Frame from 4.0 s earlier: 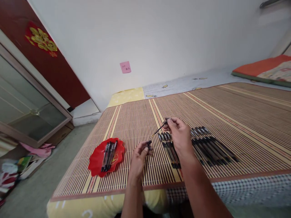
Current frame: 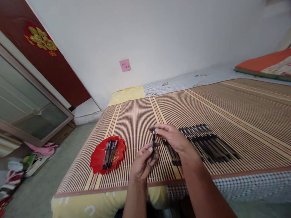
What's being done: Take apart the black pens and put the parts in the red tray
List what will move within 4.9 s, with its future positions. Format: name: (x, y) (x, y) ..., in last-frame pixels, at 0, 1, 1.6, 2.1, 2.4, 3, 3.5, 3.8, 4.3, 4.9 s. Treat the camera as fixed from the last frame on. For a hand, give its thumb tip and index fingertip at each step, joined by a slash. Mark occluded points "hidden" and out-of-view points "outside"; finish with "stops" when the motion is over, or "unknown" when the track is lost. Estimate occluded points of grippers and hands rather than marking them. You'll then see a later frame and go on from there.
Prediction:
left hand: (154, 148)/(157, 145) (154, 148)/(157, 144) (155, 149)/(157, 145) (155, 149)/(157, 145) (155, 149)/(156, 145) (155, 148)/(153, 147) (153, 145)/(157, 145) (156, 148)/(157, 145) (157, 150)/(161, 151) (158, 151)/(156, 150)

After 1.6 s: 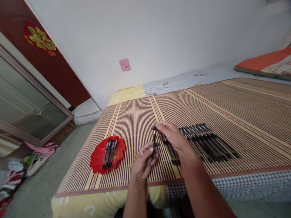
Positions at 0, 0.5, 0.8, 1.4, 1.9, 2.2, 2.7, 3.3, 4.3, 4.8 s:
left hand: (155, 149)/(156, 145) (155, 149)/(156, 145) (155, 148)/(156, 145) (155, 147)/(153, 146) (152, 144)/(157, 145) (156, 148)/(157, 145) (157, 150)/(161, 150) (157, 151)/(156, 150) (157, 150)/(161, 150) (159, 152)/(156, 150)
right hand: (154, 125)/(153, 128) (153, 130)/(154, 131) (153, 128)/(155, 132) (153, 131)/(151, 131) (152, 131)/(151, 133) (153, 132)/(152, 133) (156, 129)/(154, 127) (156, 128)/(154, 127) stops

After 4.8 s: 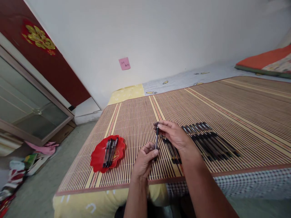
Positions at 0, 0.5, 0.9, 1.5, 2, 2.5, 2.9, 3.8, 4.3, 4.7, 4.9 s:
black pen barrel: (156, 143) (140, 140) (142, 139) (145, 140) (147, 140) (153, 141) (154, 140) (149, 142) (141, 140) (112, 150) (110, 151)
black and clear pen cap: hidden (160, 134) (158, 135) (155, 137) (152, 128) (161, 118) (159, 119) (149, 126) (141, 127) (113, 141) (111, 142)
left hand: (160, 151)/(156, 149) (143, 143)/(139, 142) (145, 143)/(141, 144) (148, 144)/(144, 144) (149, 146)/(146, 146) (155, 149)/(151, 148) (156, 149)/(153, 149) (149, 148)/(151, 146) (142, 145)/(141, 146) (113, 155)/(112, 156) (112, 156)/(111, 156)
right hand: (157, 125)/(155, 124) (167, 130)/(162, 129) (160, 135)/(157, 136) (156, 141)/(157, 138) (153, 133)/(152, 134) (160, 121)/(159, 120) (159, 122)/(158, 122) (149, 131)/(147, 131) (151, 130)/(150, 131) (150, 132)/(149, 133) (149, 133)/(148, 134)

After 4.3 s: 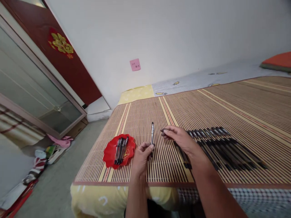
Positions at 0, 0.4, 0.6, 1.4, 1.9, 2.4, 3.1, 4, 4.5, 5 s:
black pen barrel: (152, 140) (122, 148) (121, 149) (157, 141) (157, 146) (121, 147) (120, 149) stops
black and clear pen cap: (153, 128) (124, 139) (122, 140) (160, 130) (159, 131) (123, 141) hidden hidden hidden hidden
black pen barrel: (182, 155) (182, 155) (182, 155) (182, 155) (182, 155) (182, 155) (182, 155) (182, 155) (176, 151) (161, 149)
left hand: (154, 146)/(152, 146) (123, 153)/(123, 153) (123, 153)/(121, 153) (156, 151)/(155, 152) (158, 152)/(157, 151) (120, 152)/(118, 150) (166, 148)/(164, 145) (177, 153)/(170, 144) (175, 153)/(168, 145) (158, 154)/(158, 150)
right hand: (163, 131)/(162, 132) (161, 133)/(160, 134) (160, 134)/(159, 135) (159, 129)/(155, 130) (159, 130)/(153, 130) (163, 129)/(161, 130) (177, 124)/(175, 125) (181, 124)/(179, 126) (178, 131)/(176, 132) (176, 133)/(174, 134)

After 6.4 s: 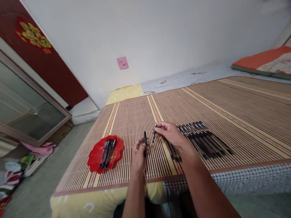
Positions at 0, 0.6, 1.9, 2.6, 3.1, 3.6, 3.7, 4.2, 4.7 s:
black pen barrel: (145, 142) (149, 143) (151, 144) (151, 145) (152, 145) (153, 146) (154, 146) stops
thin black pen refill: (154, 136) (161, 122) hidden hidden hidden hidden hidden hidden hidden
left hand: (147, 143)/(146, 140) (150, 143)/(150, 140) (151, 144)/(153, 142) (152, 144)/(154, 143) (153, 144)/(157, 144) (154, 145)/(158, 145) (154, 145)/(158, 145) (154, 145)/(157, 145) (157, 146)/(159, 146)
right hand: (154, 129)/(156, 131) (165, 115)/(165, 118) (160, 126)/(155, 125) (158, 126)/(153, 124) (156, 130)/(151, 125) (155, 132)/(152, 127) (154, 132)/(152, 127) (156, 131)/(151, 126) (156, 129)/(154, 127)

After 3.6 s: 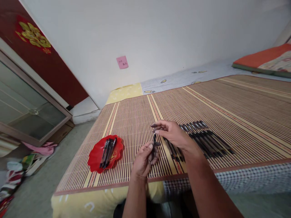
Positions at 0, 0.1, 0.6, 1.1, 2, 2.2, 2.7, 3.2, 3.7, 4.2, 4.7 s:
black pen barrel: (153, 145) (154, 145) (153, 145) (156, 146) (153, 145) (153, 144) (153, 144) (150, 143) (141, 141) stops
black and clear pen cap: hidden hidden hidden hidden hidden hidden hidden hidden hidden (157, 133) (149, 138)
left hand: (154, 144)/(158, 145) (154, 144)/(158, 145) (154, 144)/(157, 145) (157, 145)/(159, 145) (160, 145)/(153, 145) (158, 144)/(156, 146) (157, 145)/(154, 149) (152, 142)/(152, 145) (142, 140)/(140, 143) stops
right hand: (155, 131)/(152, 127) (154, 132)/(152, 127) (156, 131)/(151, 126) (156, 129)/(154, 127) (155, 133)/(153, 128) (156, 131)/(154, 127) (156, 130)/(154, 125) (155, 128)/(155, 126) (163, 134)/(157, 131) (160, 133)/(157, 130) (151, 142)/(149, 140)

